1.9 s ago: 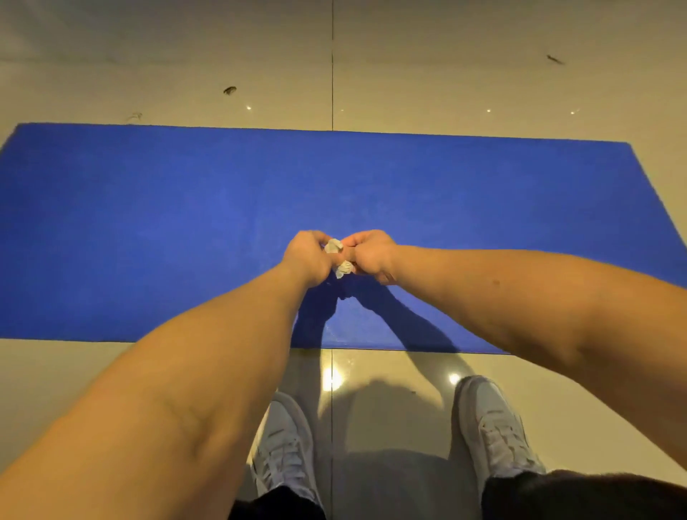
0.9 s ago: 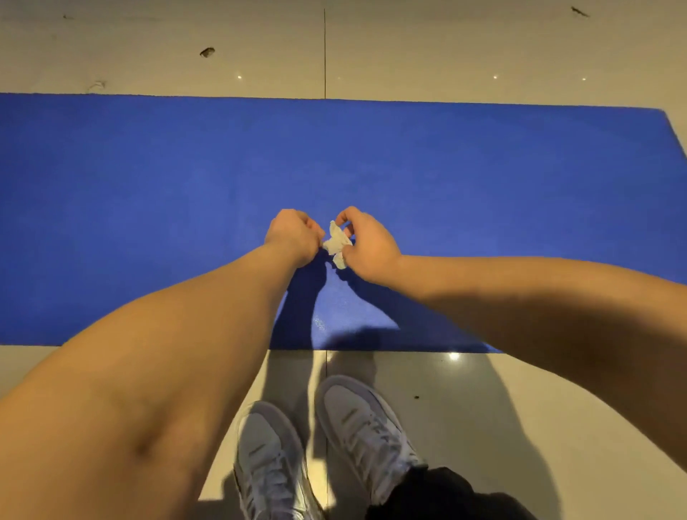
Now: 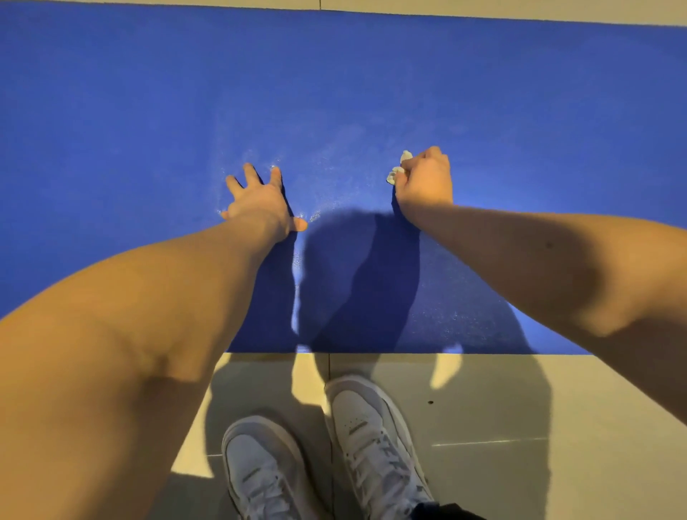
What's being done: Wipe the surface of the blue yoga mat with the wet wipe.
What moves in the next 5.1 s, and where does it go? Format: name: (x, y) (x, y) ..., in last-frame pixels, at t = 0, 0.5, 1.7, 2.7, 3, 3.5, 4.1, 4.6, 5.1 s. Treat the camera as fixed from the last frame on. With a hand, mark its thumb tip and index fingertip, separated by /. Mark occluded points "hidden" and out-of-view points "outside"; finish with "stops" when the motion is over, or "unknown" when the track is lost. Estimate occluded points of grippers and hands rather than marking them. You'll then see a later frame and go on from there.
crumpled white wet wipe: (399, 169) (305, 198) (408, 123) (329, 116) (397, 89) (305, 106) (321, 86) (410, 43) (347, 46)
left hand: (306, 227)/(275, 170) (304, 229)/(274, 171) (297, 187)/(272, 132) (306, 163)/(273, 109) (304, 164)/(272, 114) (306, 164)/(273, 118) stops
right hand: (410, 171)/(398, 185) (322, 210)/(322, 213) (413, 130)/(406, 128) (346, 142)/(335, 142) (409, 103)/(404, 110) (314, 124)/(306, 115) (328, 98)/(330, 97) (409, 62)/(416, 48) (356, 54)/(360, 58)

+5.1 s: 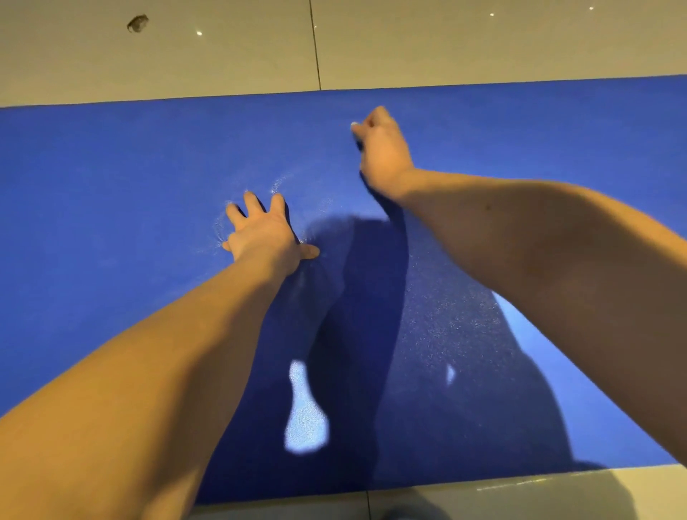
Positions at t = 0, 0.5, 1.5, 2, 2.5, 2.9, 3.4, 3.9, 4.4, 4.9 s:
crumpled white wet wipe: (354, 128) (355, 104) (267, 131) (324, 101) (352, 99) (287, 169) (339, 155) (302, 206) (271, 246) (352, 207)
left hand: (319, 253)/(280, 207) (318, 252)/(278, 203) (318, 251)/(278, 203) (320, 252)/(278, 198) (320, 252)/(278, 198) (317, 252)/(271, 195) (277, 284)/(244, 236) (268, 319)/(224, 261) stops
right hand: (363, 134)/(369, 139) (366, 117)/(371, 107) (290, 147)/(276, 143) (331, 115)/(323, 107) (368, 108)/(357, 111) (297, 181)/(296, 196) (346, 168)/(339, 173) (324, 218)/(315, 217) (290, 267)/(277, 262) (362, 228)/(356, 216)

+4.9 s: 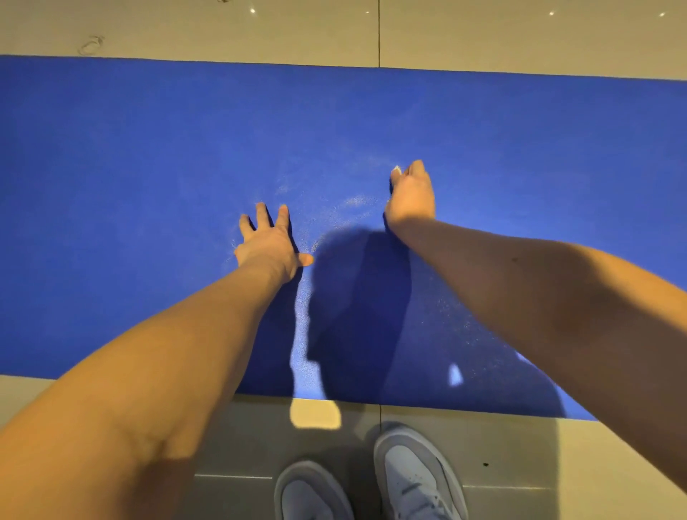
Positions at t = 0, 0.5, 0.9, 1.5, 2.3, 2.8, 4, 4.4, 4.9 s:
crumpled white wet wipe: (396, 172) (316, 229) (375, 210) (360, 235) (345, 270) (310, 308) (288, 367) (315, 372) (298, 383)
left hand: (311, 258)/(281, 204) (303, 284)/(271, 238) (303, 310)/(268, 258) (293, 314)/(267, 262) (283, 343)/(250, 290) (276, 353)/(251, 298) (254, 373)/(244, 307) stops
right hand: (403, 191)/(398, 181) (339, 251)/(326, 239) (381, 229)/(374, 210) (373, 248)/(363, 237) (360, 282)/(350, 271) (327, 316)/(318, 307) (307, 385)/(300, 379) (333, 386)/(319, 379) (308, 390)/(308, 398)

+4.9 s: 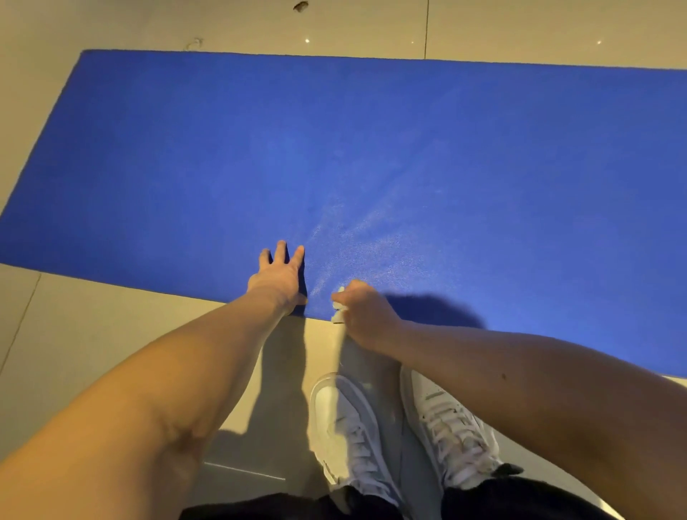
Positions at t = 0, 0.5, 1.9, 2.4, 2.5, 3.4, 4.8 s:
crumpled white wet wipe: (339, 305) (374, 264) (318, 292) (330, 283) (322, 282) (346, 282) (295, 272)
left hand: (300, 299)/(296, 244) (351, 267)/(335, 260) (307, 299)/(308, 285) (273, 284)/(262, 265) (273, 293)/(256, 267) (274, 299)/(254, 253) (274, 298)/(254, 260)
right hand: (347, 312)/(347, 316) (388, 275)/(380, 261) (328, 289)/(328, 283) (349, 283)/(343, 284) (331, 282)/(328, 289) (353, 290)/(350, 284) (309, 284)/(302, 289)

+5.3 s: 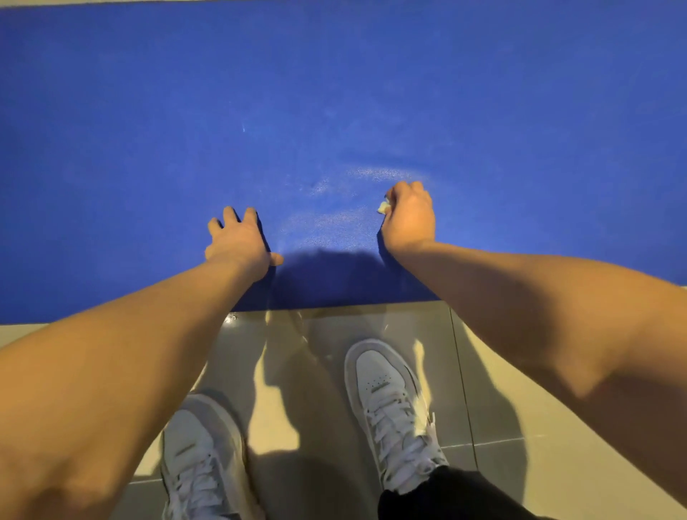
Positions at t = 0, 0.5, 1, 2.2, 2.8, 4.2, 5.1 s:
crumpled white wet wipe: (384, 206) (311, 227) (376, 192) (302, 192) (369, 147) (380, 125) (377, 100)
left hand: (282, 259)/(250, 221) (279, 258)/(248, 212) (280, 258)/(249, 210) (280, 229)/(250, 186) (280, 230)/(249, 179) (302, 191)/(270, 135) (291, 168)/(263, 145)
right hand: (399, 207)/(393, 201) (326, 233)/(312, 231) (396, 199)/(382, 197) (317, 205)/(308, 208) (377, 159)/(366, 153) (391, 129)/(382, 124) (392, 109)/(382, 107)

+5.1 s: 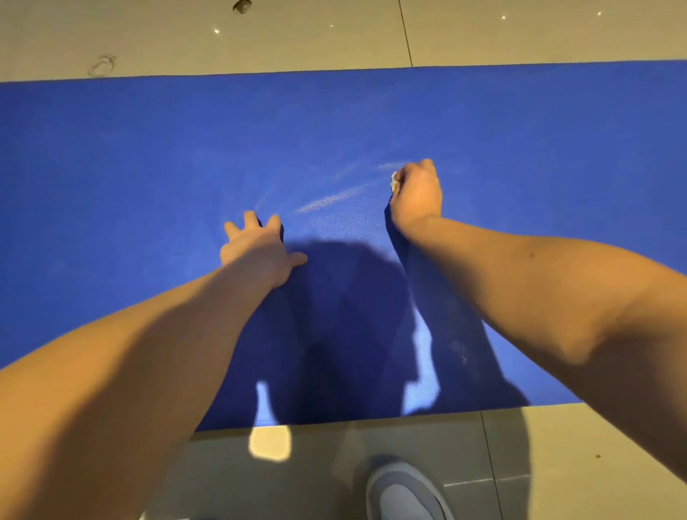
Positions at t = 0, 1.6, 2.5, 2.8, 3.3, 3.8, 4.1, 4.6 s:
crumpled white wet wipe: (396, 181) (385, 142) (310, 146) (312, 177) (301, 162) (331, 129) (360, 107) (382, 89)
left hand: (304, 257)/(273, 230) (301, 222)/(266, 161) (303, 220)/(264, 165) (304, 218)/(264, 161) (305, 216)/(261, 159) stops
right hand: (412, 191)/(401, 189) (381, 167)/(379, 152) (321, 177)/(315, 154) (333, 216)/(320, 193) (315, 202)/(304, 167) (338, 155)/(343, 140) (343, 128)/(365, 113) (370, 112)/(392, 101)

